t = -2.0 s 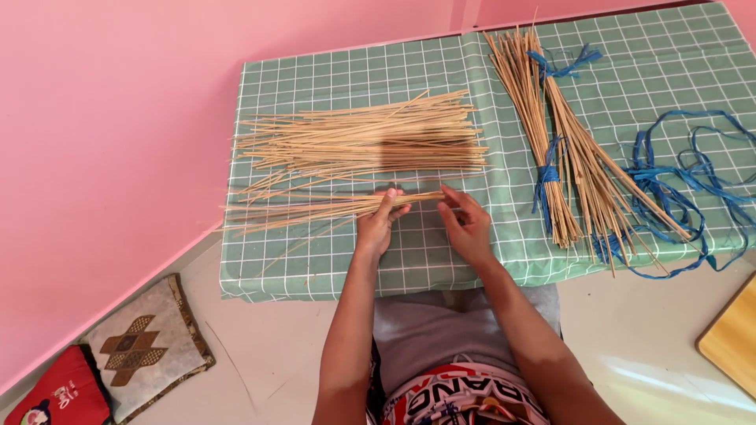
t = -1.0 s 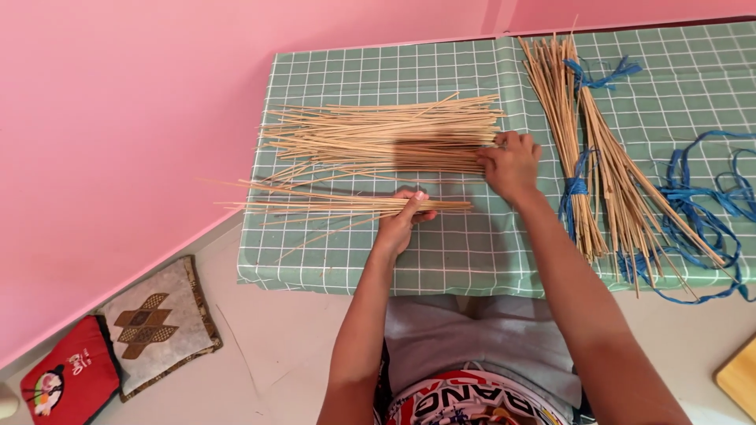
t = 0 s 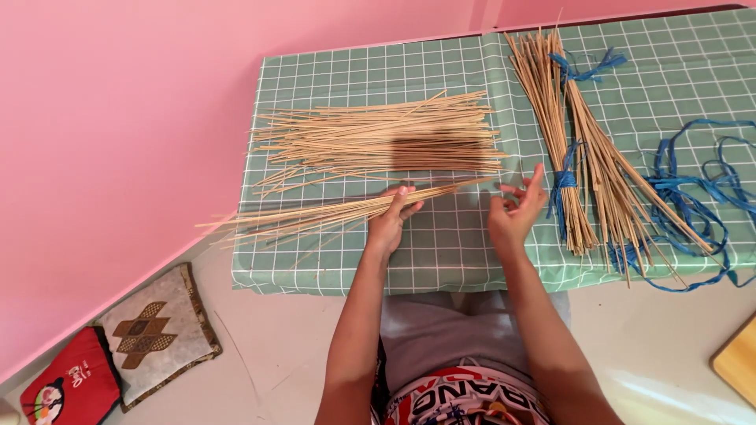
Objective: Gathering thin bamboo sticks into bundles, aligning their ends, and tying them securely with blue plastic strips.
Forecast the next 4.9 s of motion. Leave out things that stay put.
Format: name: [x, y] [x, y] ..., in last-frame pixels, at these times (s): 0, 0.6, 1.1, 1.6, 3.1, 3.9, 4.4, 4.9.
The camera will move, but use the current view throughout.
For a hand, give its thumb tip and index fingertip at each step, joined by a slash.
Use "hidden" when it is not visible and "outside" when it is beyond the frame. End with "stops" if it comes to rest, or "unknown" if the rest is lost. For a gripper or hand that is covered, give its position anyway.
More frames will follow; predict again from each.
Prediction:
right hand: [499, 202]/[546, 164] [486, 210]/[531, 174] [477, 210]/[524, 175] [478, 212]/[525, 176] [457, 162]/[459, 156] [448, 191]/[444, 190] [505, 197]/[553, 165] [473, 208]/[497, 172]

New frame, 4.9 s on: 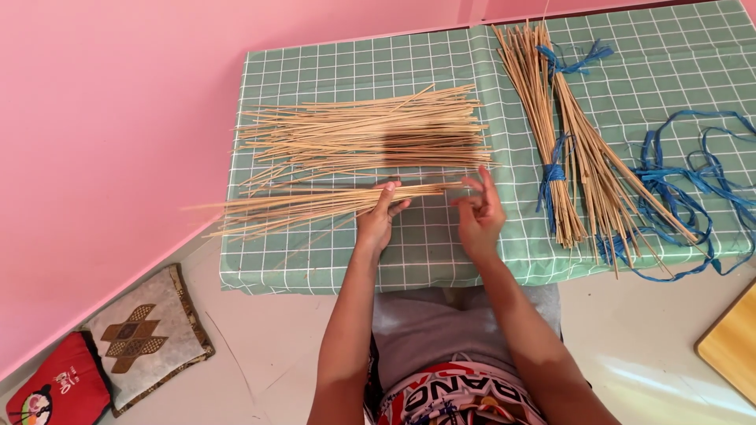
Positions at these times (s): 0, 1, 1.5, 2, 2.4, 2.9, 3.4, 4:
right hand: [463, 204]/[485, 167] [449, 211]/[477, 172] [450, 211]/[479, 170] [440, 213]/[443, 186] [439, 213]/[439, 191] [449, 164]/[445, 152] [466, 142]/[464, 144] [439, 176]/[431, 180]

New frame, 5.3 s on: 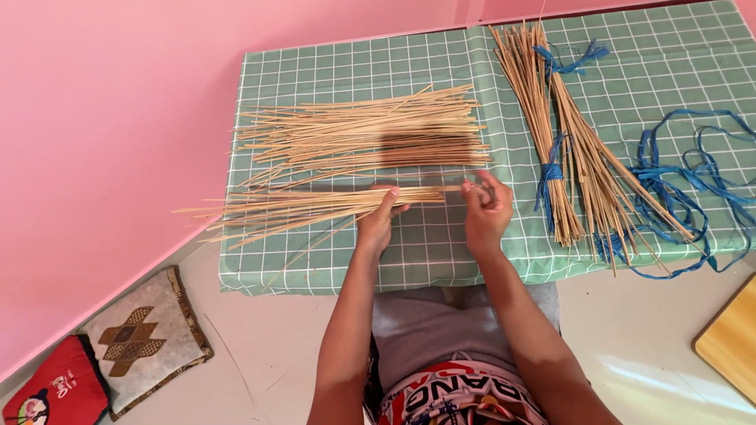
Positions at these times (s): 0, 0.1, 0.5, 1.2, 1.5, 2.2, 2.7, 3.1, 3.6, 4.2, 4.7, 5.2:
left hand: [397, 189]/[394, 188] [397, 190]/[395, 189] [400, 190]/[397, 187] [396, 190]/[393, 189] [395, 188]/[391, 190] [401, 190]/[395, 190] [401, 189]/[395, 191] [401, 193]/[395, 198] [393, 186]/[395, 197] [391, 187]/[396, 193] [391, 186]/[393, 176] [399, 189]/[393, 173]
right hand: [466, 184]/[482, 169] [467, 185]/[484, 170] [464, 189]/[473, 184] [467, 189]/[483, 176] [466, 203]/[506, 178] [463, 211]/[504, 178] [449, 212]/[451, 191] [430, 201]/[431, 195] [456, 149]/[455, 154] [447, 129]/[445, 127] [493, 135]/[488, 135] [450, 181]/[439, 177]

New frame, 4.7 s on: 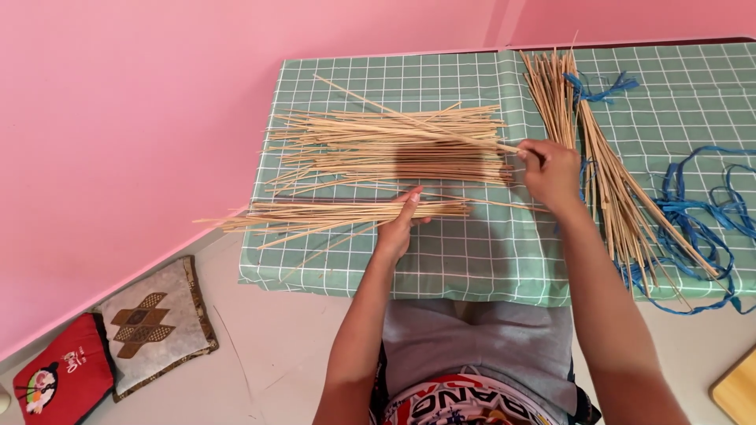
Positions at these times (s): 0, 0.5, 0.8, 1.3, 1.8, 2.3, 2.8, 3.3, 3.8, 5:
right hand: [521, 153]/[516, 153] [475, 196]/[464, 190] [461, 201]/[454, 193] [494, 213]/[550, 193] [496, 216]/[532, 192] [492, 219]/[525, 189] [479, 226]/[497, 192] [478, 224]/[494, 192] [484, 220]/[497, 193] [478, 196]/[471, 194]

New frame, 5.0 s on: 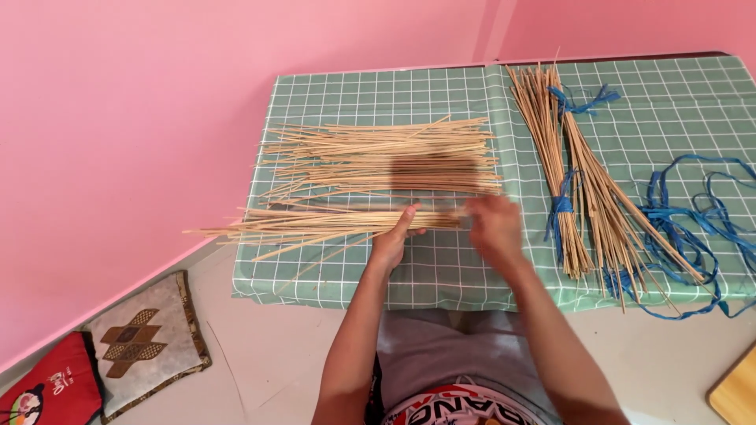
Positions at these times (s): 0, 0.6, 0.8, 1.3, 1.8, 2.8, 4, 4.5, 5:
right hand: [470, 203]/[463, 201] [492, 226]/[540, 205] [485, 236]/[524, 202] [476, 236]/[501, 200] [475, 237]/[480, 211] [477, 186]/[480, 175] [467, 205]/[493, 178] [479, 224]/[520, 197] [463, 230]/[486, 195]

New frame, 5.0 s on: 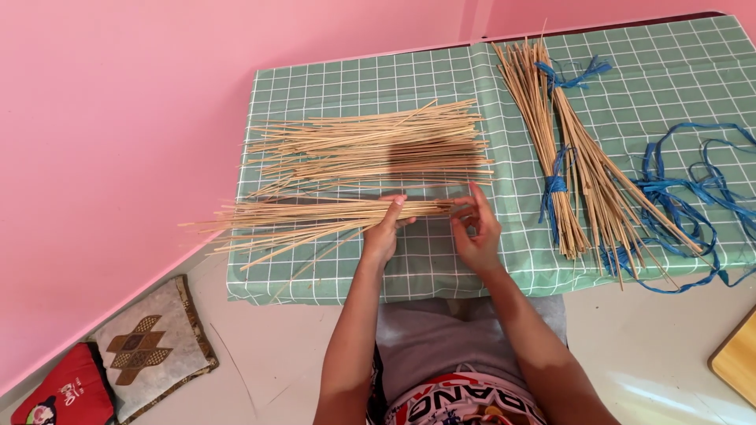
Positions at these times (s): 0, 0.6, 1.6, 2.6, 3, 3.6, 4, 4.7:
left hand: [400, 199]/[400, 196] [400, 198]/[401, 198] [385, 193]/[402, 198] stops
right hand: [453, 219]/[474, 183] [456, 206]/[457, 192] [443, 210]/[444, 204] [468, 145]/[468, 147] [485, 147]/[482, 148] [472, 199]/[498, 163] [465, 211]/[485, 177] [473, 207]/[515, 174]

